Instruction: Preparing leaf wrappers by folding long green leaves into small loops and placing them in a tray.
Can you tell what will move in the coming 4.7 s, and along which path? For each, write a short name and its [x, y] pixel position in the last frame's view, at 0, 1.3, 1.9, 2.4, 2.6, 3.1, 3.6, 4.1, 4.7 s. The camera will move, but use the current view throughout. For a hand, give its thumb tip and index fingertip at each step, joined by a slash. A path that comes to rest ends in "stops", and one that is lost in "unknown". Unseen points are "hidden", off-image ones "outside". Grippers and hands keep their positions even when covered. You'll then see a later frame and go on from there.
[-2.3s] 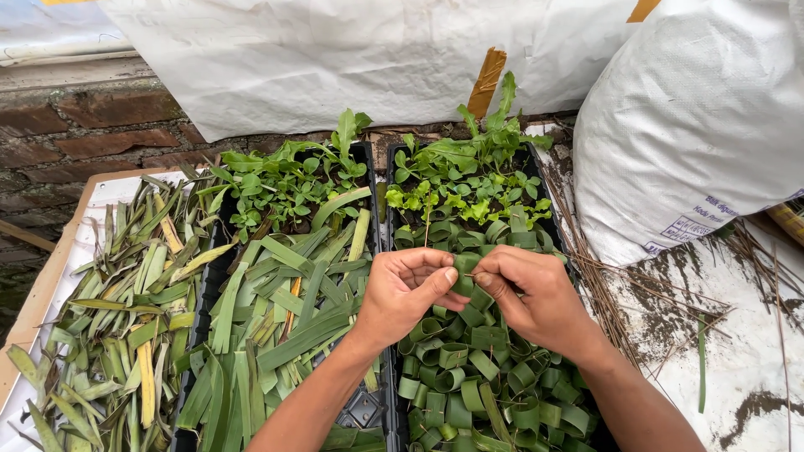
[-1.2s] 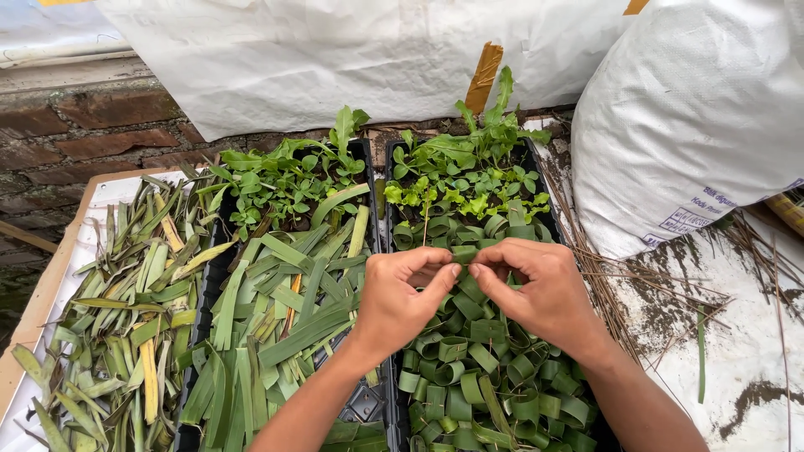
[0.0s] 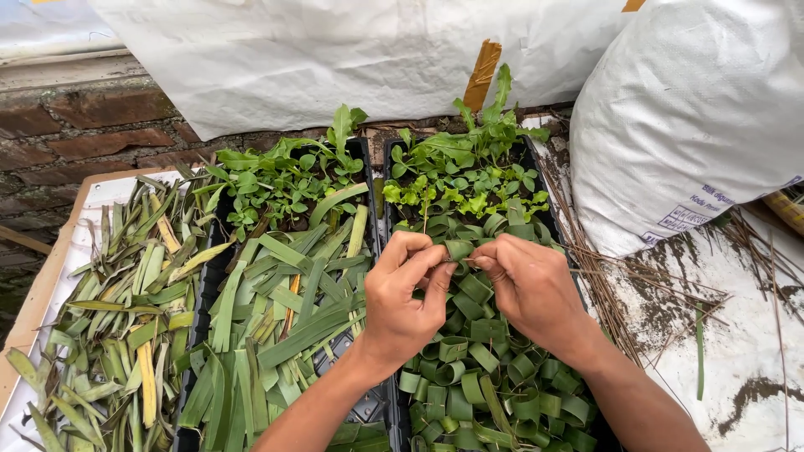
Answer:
thin wooden pin: [470, 260] [551, 251] [543, 256] [543, 257] [542, 257] [544, 256] [549, 256] [543, 258] [539, 259]
flat green leaf strip: hidden hidden [316, 347] [341, 351] [341, 351] hidden hidden hidden hidden
left hand: [449, 257]/[453, 255] [347, 451]/[320, 429] [323, 338]/[332, 333] [294, 319]/[290, 288] [341, 336]/[317, 351] [305, 311]/[304, 318] [305, 331]/[297, 341] [334, 369]/[286, 318] [319, 351]/[287, 318]
right hand: [480, 252]/[477, 268] [570, 253]/[561, 250] [558, 263]/[549, 258] [555, 267]/[548, 261] [555, 266]/[548, 260] [559, 267]/[553, 259] [560, 267]/[555, 259] [557, 265]/[551, 260] [552, 268]/[545, 261]

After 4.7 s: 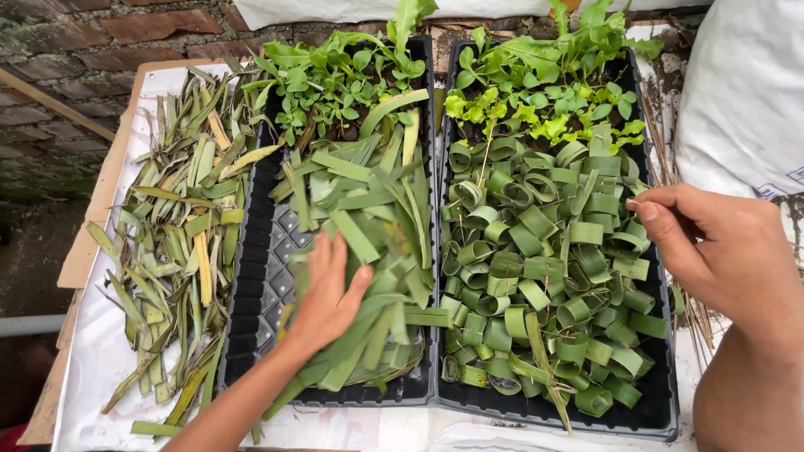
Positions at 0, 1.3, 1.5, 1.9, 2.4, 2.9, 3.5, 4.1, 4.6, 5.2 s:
broad green leaf strip: hidden [477, 198] [572, 197] [620, 191] [554, 189] [579, 207] [599, 230] [625, 217] [616, 214] [614, 206]
left hand: [366, 263]/[335, 227] [474, 232]/[470, 226] [561, 238]/[560, 245] [482, 232]/[481, 204] [558, 160]/[566, 169] [564, 187]/[596, 166] [594, 225]/[619, 229] [612, 242]/[616, 230] [614, 238]/[618, 228] [603, 228]/[604, 226]
right hand: [647, 208]/[638, 199] [601, 238]/[592, 228] [586, 242]/[581, 223] [618, 235]/[614, 242] [582, 256]/[582, 218] [590, 246]/[586, 245] [622, 251]/[589, 250] [627, 236]/[616, 227] [621, 235]/[625, 212] [624, 223]/[631, 224]

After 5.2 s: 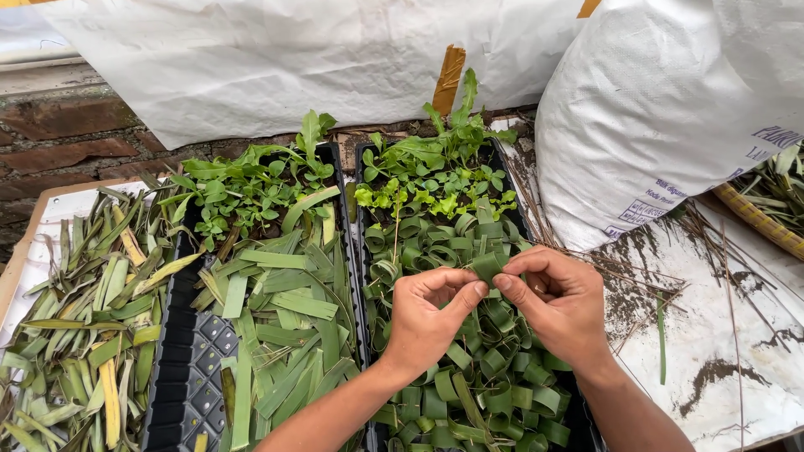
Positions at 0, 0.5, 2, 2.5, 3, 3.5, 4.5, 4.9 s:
broad green leaf strip: [487, 267] [490, 276] [456, 229] [460, 230] [456, 228] [455, 225] stops
left hand: [484, 286]/[485, 284] [477, 285]/[484, 296] [457, 241]/[459, 234] [455, 243]/[457, 233] [450, 240]/[454, 229] [451, 236]/[454, 228] [450, 233]/[445, 220] [445, 231]/[448, 222]
right hand: [498, 279]/[503, 280] [497, 290]/[498, 286] [468, 250]/[464, 247] [461, 249]/[465, 260] [462, 248]/[461, 247] [454, 241]/[456, 253] [461, 241]/[462, 236] [462, 240]/[460, 234]

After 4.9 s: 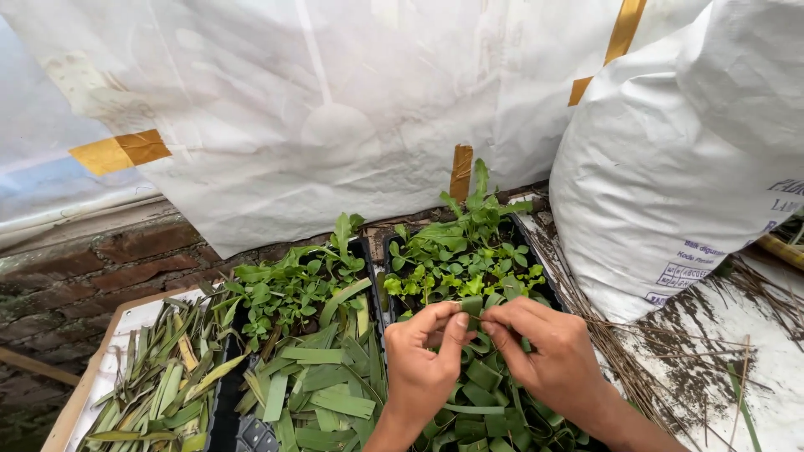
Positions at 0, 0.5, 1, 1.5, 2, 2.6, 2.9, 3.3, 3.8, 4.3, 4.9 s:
broad green leaf strip: [472, 309] [472, 321] [477, 328] [476, 327] [480, 327] [479, 323] [481, 319] [479, 326] [484, 327] [481, 309] [472, 302]
left hand: [467, 317]/[469, 308] [464, 325]/[472, 319] [469, 330]/[479, 323] [469, 330]/[476, 322] [473, 327]/[481, 328] [475, 332]/[481, 325] [478, 334]/[484, 318] [475, 334]/[481, 330] [478, 335]/[484, 329] [480, 325]/[481, 317] [468, 316]/[470, 302]
right hand: [485, 325]/[483, 319] [487, 328]/[484, 328] [487, 332]/[491, 344] [485, 328]/[500, 346] [484, 328]/[497, 350] [489, 333]/[491, 337] [489, 330]/[499, 345] [486, 334]/[489, 342] [485, 331]/[496, 346] [490, 321]/[495, 321] [486, 318]/[486, 308]

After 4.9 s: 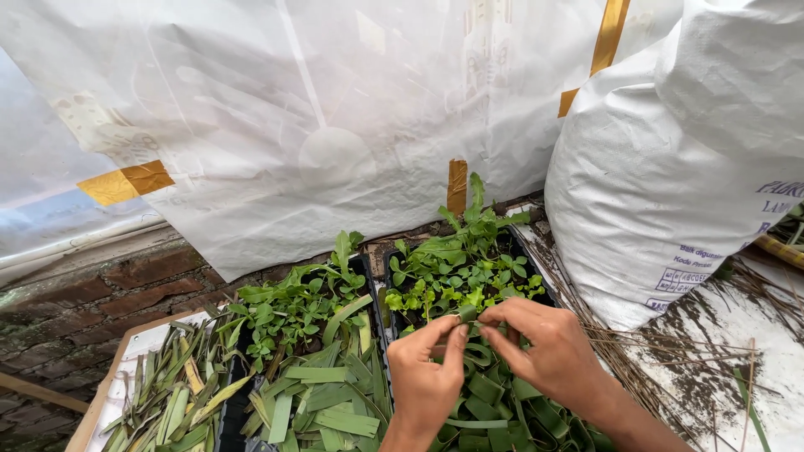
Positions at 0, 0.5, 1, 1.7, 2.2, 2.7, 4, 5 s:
broad green leaf strip: [469, 315] [473, 330] [467, 320] [483, 326] [485, 327] hidden hidden hidden
thin wooden pin: hidden hidden [476, 330] hidden hidden [563, 305] hidden hidden
left hand: [466, 330]/[467, 316] [471, 343]/[472, 345] [463, 331]/[467, 327] [475, 342]/[481, 335] [476, 338]/[482, 337] [394, 343]/[399, 328] [463, 321]/[469, 319] [334, 437]/[317, 438]
right hand: [483, 331]/[483, 321] [486, 341]/[486, 342] [483, 336]/[481, 329] [490, 340]/[489, 339] [491, 341]/[486, 339] [551, 318]/[538, 309] [496, 370]/[476, 367] [499, 367]/[493, 348]

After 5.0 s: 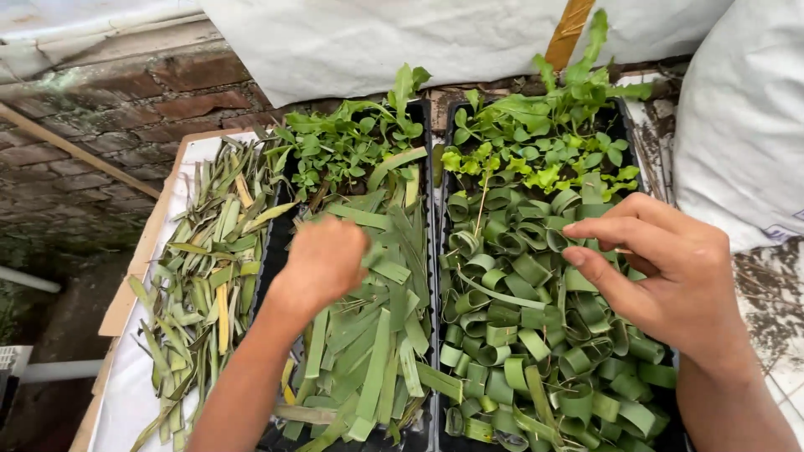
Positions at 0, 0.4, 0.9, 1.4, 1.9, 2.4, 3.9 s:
long green leaf strip: hidden [373, 339] [351, 311] hidden hidden hidden hidden
left hand: [367, 275]/[351, 272] [382, 307]/[381, 314] [357, 262]/[364, 266] [340, 309]/[359, 294] [335, 284]/[344, 283] [355, 289]/[365, 278] [504, 209]/[515, 190]
right hand: [568, 256]/[568, 235] [564, 262]/[562, 242] [570, 267]/[567, 247] [565, 268]/[560, 248] [562, 269]/[558, 250] [561, 270]/[557, 252] [543, 268]/[518, 263]

